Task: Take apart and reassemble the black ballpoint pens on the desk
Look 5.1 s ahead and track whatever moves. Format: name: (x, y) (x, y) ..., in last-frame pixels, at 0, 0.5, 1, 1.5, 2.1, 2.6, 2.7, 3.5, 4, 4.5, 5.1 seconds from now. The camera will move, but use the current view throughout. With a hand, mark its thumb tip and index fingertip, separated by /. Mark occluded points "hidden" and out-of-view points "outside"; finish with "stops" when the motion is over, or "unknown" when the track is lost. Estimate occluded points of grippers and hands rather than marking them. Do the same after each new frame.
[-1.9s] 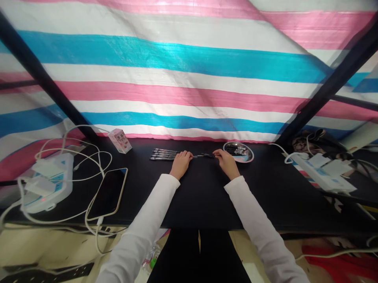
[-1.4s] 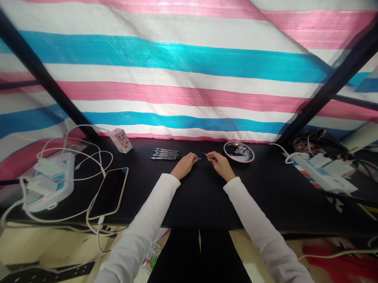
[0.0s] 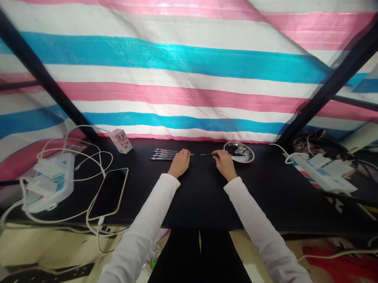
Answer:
black ballpoint pen: (195, 155) (195, 155) (194, 155) (194, 156) (194, 155) (198, 159) (199, 159) (201, 160) stops
left hand: (189, 155)/(191, 156) (189, 155)/(191, 157) (189, 155)/(191, 157) (189, 155)/(191, 157) (189, 155)/(191, 157) (196, 160)/(198, 161) stops
right hand: (215, 156)/(212, 155) (213, 157)/(210, 155) (214, 156)/(211, 155) (213, 157)/(209, 155) (214, 157)/(211, 155) (207, 160)/(204, 159) (207, 160)/(204, 159) (206, 163)/(207, 160) stops

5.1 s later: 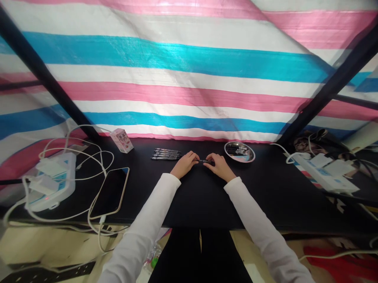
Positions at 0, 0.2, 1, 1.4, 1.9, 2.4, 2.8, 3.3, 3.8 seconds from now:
black ballpoint pen: (202, 161) (201, 161) (200, 159) (194, 159) (192, 174) (193, 175) (192, 173) (192, 174) (177, 164)
left hand: (198, 162)/(200, 160) (198, 162)/(200, 161) (198, 158)/(198, 156) (188, 146)/(191, 149) (190, 152)/(188, 158) (189, 154)/(187, 158) (187, 154)/(186, 157) (186, 153)/(184, 158) (167, 151)/(168, 154)
right hand: (205, 163)/(207, 161) (207, 162)/(207, 163) (206, 162)/(205, 165) (200, 163)/(196, 169) stops

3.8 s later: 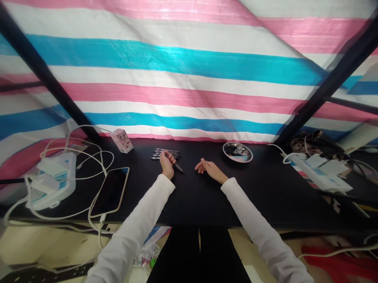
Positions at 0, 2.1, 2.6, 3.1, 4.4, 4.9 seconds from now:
black ballpoint pen: (157, 159) (157, 159) (157, 159) (157, 159) (203, 155) (202, 156)
right hand: (201, 159)/(195, 170) (200, 164)/(198, 169) (200, 164)/(199, 170) (202, 163)/(200, 167) (205, 156)/(204, 161) (204, 158)/(206, 164)

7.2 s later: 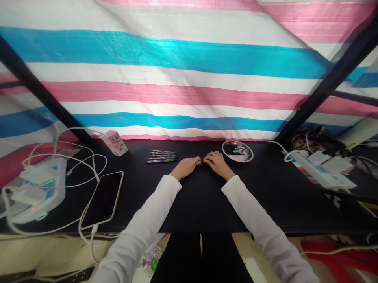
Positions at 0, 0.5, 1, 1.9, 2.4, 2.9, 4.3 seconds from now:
left hand: (200, 162)/(200, 164) (199, 162)/(199, 164) (199, 162)/(200, 164) (197, 161)/(198, 162) (193, 158)/(194, 159) (189, 158)/(191, 158) (194, 159)/(198, 157)
right hand: (204, 161)/(203, 161) (204, 161)/(202, 159) (205, 161)/(203, 160) (207, 160)/(206, 159) (211, 160)/(208, 158) (212, 159)/(209, 158) (210, 162)/(206, 162)

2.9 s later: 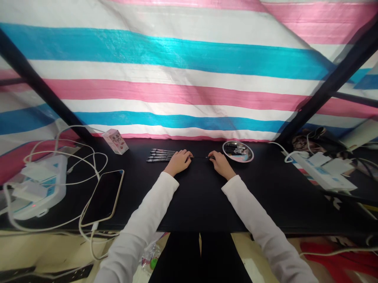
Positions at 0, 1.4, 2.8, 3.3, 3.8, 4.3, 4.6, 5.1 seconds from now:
left hand: (189, 157)/(192, 158) (194, 158)/(198, 156) (197, 163)/(196, 163) (196, 159)/(196, 158) (196, 156)/(195, 154) (191, 154)/(193, 150) (172, 155)/(174, 151) (174, 159)/(177, 156)
right hand: (212, 159)/(209, 158) (210, 162)/(207, 162) (209, 162)/(208, 163) (230, 150)/(230, 150) (206, 158)/(203, 151) (207, 160)/(203, 153) stops

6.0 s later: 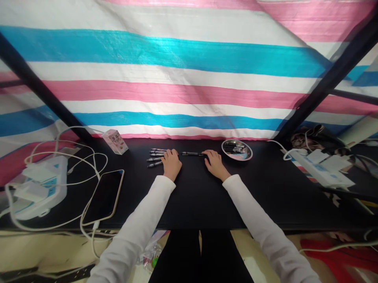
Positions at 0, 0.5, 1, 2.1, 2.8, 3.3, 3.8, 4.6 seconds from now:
black ballpoint pen: (159, 159) (188, 162) (197, 160) stops
left hand: (175, 158)/(176, 155) (198, 164)/(201, 162) (198, 161)/(198, 160) (195, 160)/(195, 161) (196, 160)/(196, 159) (193, 159)/(192, 159) (192, 159)/(190, 158) (198, 160)/(198, 158)
right hand: (207, 159)/(202, 154) (203, 159)/(200, 158) (206, 157)/(206, 162) (203, 160)/(203, 161) (203, 160)/(203, 161) (208, 159)/(205, 157) (211, 157)/(207, 155) (206, 160)/(200, 158)

